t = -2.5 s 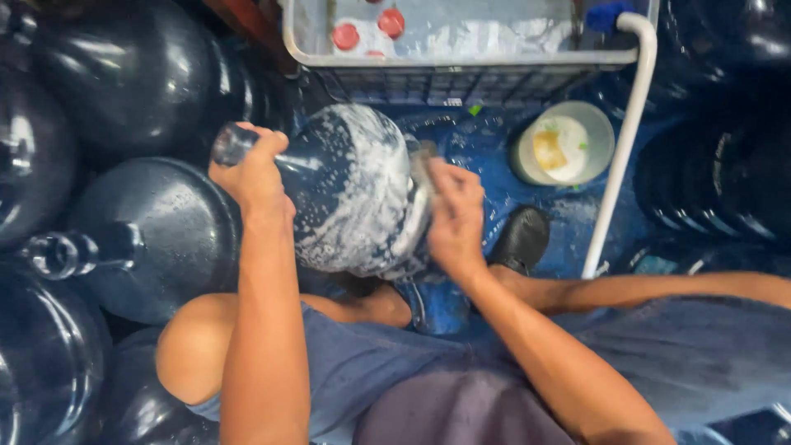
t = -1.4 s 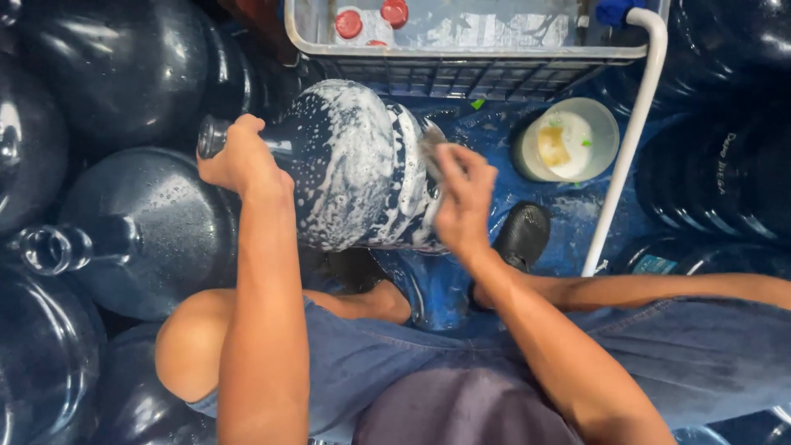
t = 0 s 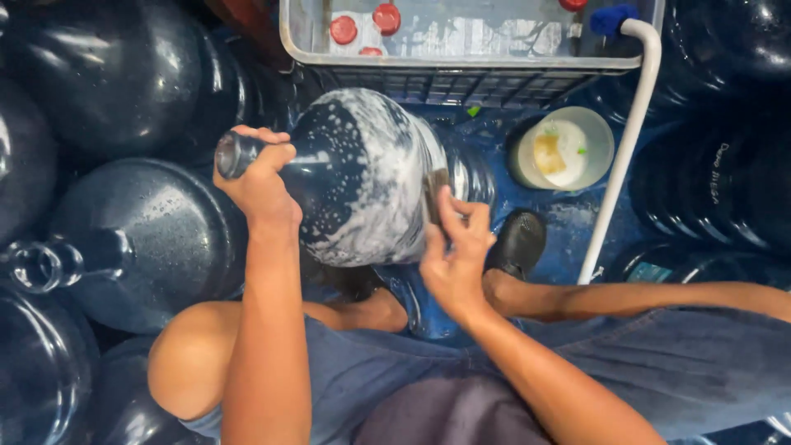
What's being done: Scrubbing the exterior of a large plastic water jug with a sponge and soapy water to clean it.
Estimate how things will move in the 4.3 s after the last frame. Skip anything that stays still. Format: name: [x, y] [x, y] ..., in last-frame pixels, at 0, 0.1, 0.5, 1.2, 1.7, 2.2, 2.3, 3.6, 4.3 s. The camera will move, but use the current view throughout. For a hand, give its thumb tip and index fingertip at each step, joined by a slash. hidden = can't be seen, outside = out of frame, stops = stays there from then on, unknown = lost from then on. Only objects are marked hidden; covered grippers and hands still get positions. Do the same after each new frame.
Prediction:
soapy blue plastic water jug: [368, 178] [371, 183] [359, 187] [368, 193] [371, 183] [369, 194] [369, 192] [368, 182] [366, 184]
dark scrubbing sponge: [435, 194] [453, 160] [444, 179] [454, 178] [423, 227] [421, 133] [435, 214] [435, 190] [416, 217]
left hand: [292, 151]/[255, 140] [304, 153]/[267, 139] [277, 126]/[232, 132] [298, 152]/[251, 131] [290, 141]/[250, 130] [300, 153]/[266, 137] [296, 152]/[262, 137] [296, 148]/[262, 138] [284, 141]/[254, 143]
right hand: [429, 215]/[441, 176] [453, 189]/[453, 155] [444, 208]/[440, 179] [457, 208]/[459, 174] [410, 248]/[427, 209] [429, 153]/[432, 150] [422, 225]/[439, 187] [435, 220]/[433, 193] [429, 237]/[406, 219]

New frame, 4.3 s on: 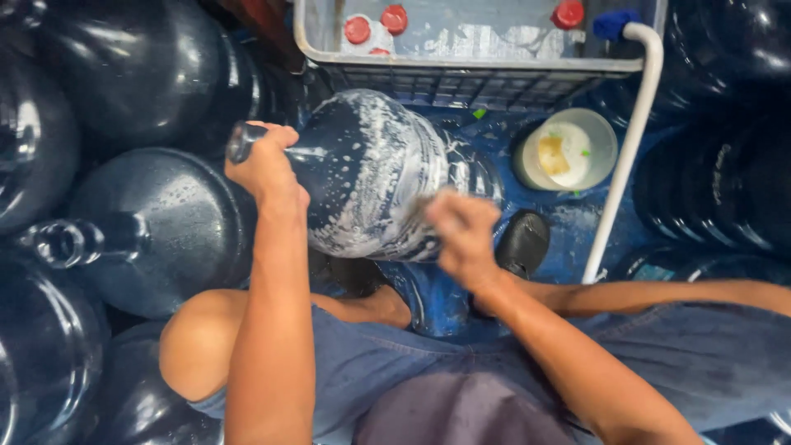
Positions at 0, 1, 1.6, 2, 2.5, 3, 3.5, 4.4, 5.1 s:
soapy blue plastic water jug: [374, 177] [378, 177] [376, 175] [381, 170] [383, 169] [378, 173] [390, 189] [389, 192] [386, 200]
dark scrubbing sponge: [423, 209] [446, 141] [453, 188] [464, 189] [435, 229] [444, 128] [443, 126] [380, 211] [418, 162]
left hand: [296, 134]/[268, 135] [310, 136]/[277, 125] [307, 124]/[261, 108] [302, 128]/[266, 126] [306, 130]/[272, 126] [316, 136]/[284, 126] [336, 150]/[304, 132] [334, 152]/[300, 128] [344, 156]/[313, 131]
right hand: [435, 229]/[413, 210] [459, 178]/[456, 146] [455, 217]/[437, 191] [461, 218]/[454, 192] [417, 246]/[437, 211] [440, 156]/[443, 134] [457, 140]/[455, 130] [444, 218]/[394, 200] [455, 199]/[411, 162]

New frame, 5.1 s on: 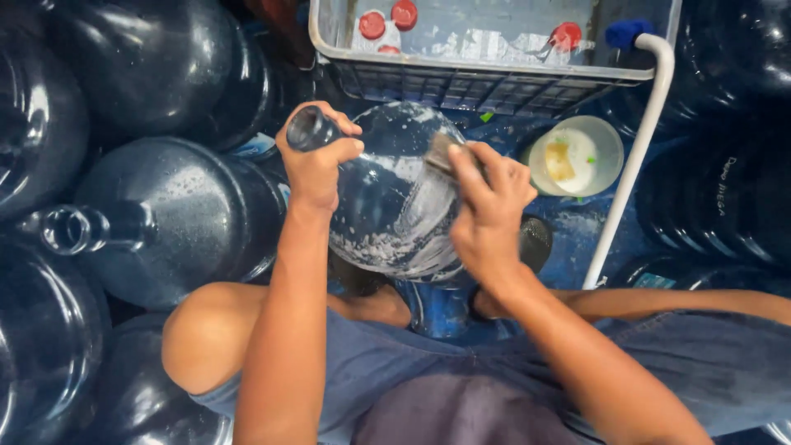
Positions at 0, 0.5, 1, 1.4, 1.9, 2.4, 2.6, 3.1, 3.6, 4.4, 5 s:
soapy blue plastic water jug: [402, 192] [402, 181] [401, 185] [408, 166] [406, 173] [401, 186] [396, 182] [399, 164] [399, 167] [375, 172] [397, 161]
dark scrubbing sponge: [441, 153] [455, 148] [420, 248] [459, 207] [499, 167] [483, 185] [484, 183] [509, 178] [512, 190] [556, 141] [574, 135]
left hand: [363, 145]/[334, 118] [352, 136]/[321, 112] [353, 148]/[320, 116] [339, 114]/[294, 92] [339, 130]/[307, 112] [340, 142]/[307, 119] [334, 138]/[299, 116] [320, 123]/[286, 114] [312, 118]/[285, 117] [280, 116]/[229, 138] [327, 121]/[296, 109]
right hand: [475, 193]/[435, 153] [471, 182]/[470, 146] [449, 260]/[426, 233] [468, 227]/[457, 201] [499, 192]/[503, 159] [481, 209]/[489, 188] [480, 204]/[489, 171] [501, 201]/[505, 172] [507, 216]/[506, 182] [536, 169]/[548, 138] [550, 165]/[567, 161]

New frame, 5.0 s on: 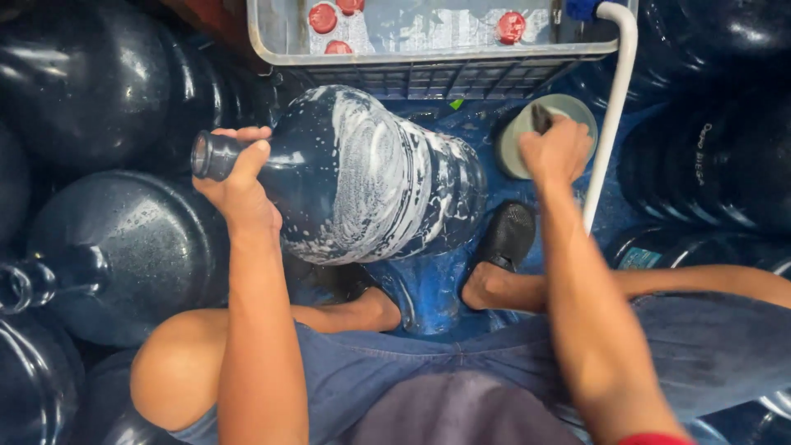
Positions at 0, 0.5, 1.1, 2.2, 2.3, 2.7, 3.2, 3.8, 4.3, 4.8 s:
soapy blue plastic water jug: [353, 176] [351, 177] [353, 182] [343, 190] [341, 194] [344, 194] [344, 191] [346, 185] [351, 180] [358, 171]
dark scrubbing sponge: [541, 119] [442, 166] [450, 152] [409, 181] [424, 174] [444, 170] [412, 183] [451, 171] [402, 205] [462, 169]
left hand: [272, 145]/[238, 138] [262, 152]/[230, 143] [274, 151]/[241, 136] [251, 138]/[215, 139] [250, 140]/[213, 140] [249, 138]/[189, 171] [234, 149]/[223, 142] [236, 140]/[184, 179] [228, 129]/[193, 173] [265, 128]/[240, 131]
right hand: [520, 153]/[538, 146] [433, 184]/[445, 154] [456, 183]/[460, 148] [439, 196]/[426, 169] [441, 198]/[425, 176] [457, 194]/[437, 176] [442, 201]/[426, 176] [458, 199]/[450, 171] [432, 218]/[416, 194] [465, 200]/[447, 179]

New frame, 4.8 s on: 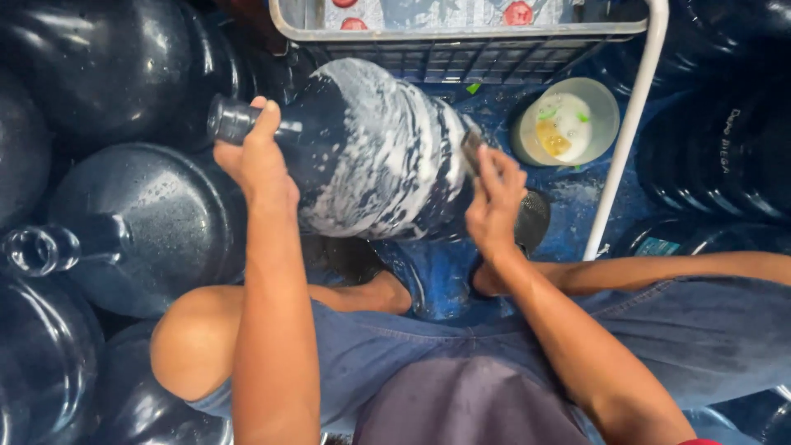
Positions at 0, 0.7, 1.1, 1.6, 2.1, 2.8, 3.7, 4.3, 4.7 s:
soapy blue plastic water jug: [368, 152] [368, 139] [369, 148] [366, 159] [367, 166] [381, 183] [370, 176] [378, 179] [368, 173]
dark scrubbing sponge: [473, 151] [472, 148] [465, 154] [423, 97] [445, 126] [434, 132] [440, 125] [438, 123] [458, 145]
left hand: [277, 106]/[253, 109] [255, 103]/[237, 121] [259, 116]/[241, 124] [267, 123]/[239, 125] [277, 118]/[227, 125] [309, 134]/[284, 123] [295, 124]/[264, 109] [312, 128]/[282, 108] [302, 125]/[271, 113]
right hand: [476, 183]/[458, 161] [475, 178]/[471, 149] [458, 184]/[467, 149] [431, 110]/[431, 101] [447, 141]/[454, 122] [445, 140]/[460, 139] [443, 151]/[443, 134] [444, 149]/[443, 138] [463, 169]/[473, 141]

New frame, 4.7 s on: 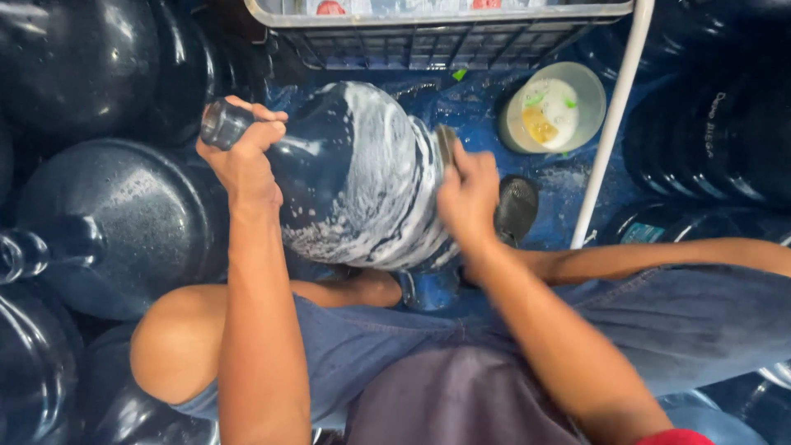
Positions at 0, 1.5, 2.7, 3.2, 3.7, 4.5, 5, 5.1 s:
soapy blue plastic water jug: [353, 177] [349, 166] [344, 159] [356, 142] [356, 155] [354, 151] [353, 155] [359, 156]
dark scrubbing sponge: [446, 146] [412, 192] [548, 111] [552, 100] [415, 179] [401, 197] [393, 213] [405, 202]
left hand: [283, 129]/[251, 116] [262, 116]/[224, 111] [222, 123]/[197, 138] [272, 120]/[239, 88] [243, 105]/[213, 119] [242, 121]/[209, 126] [234, 128]/[209, 125] [242, 131]/[224, 129]
right hand: [451, 170]/[461, 141] [452, 202]/[429, 184] [557, 121]/[562, 111] [549, 113]/[571, 104] [402, 201]/[419, 159] [390, 210]/[401, 171] [379, 227]/[401, 192] [381, 225]/[403, 190]

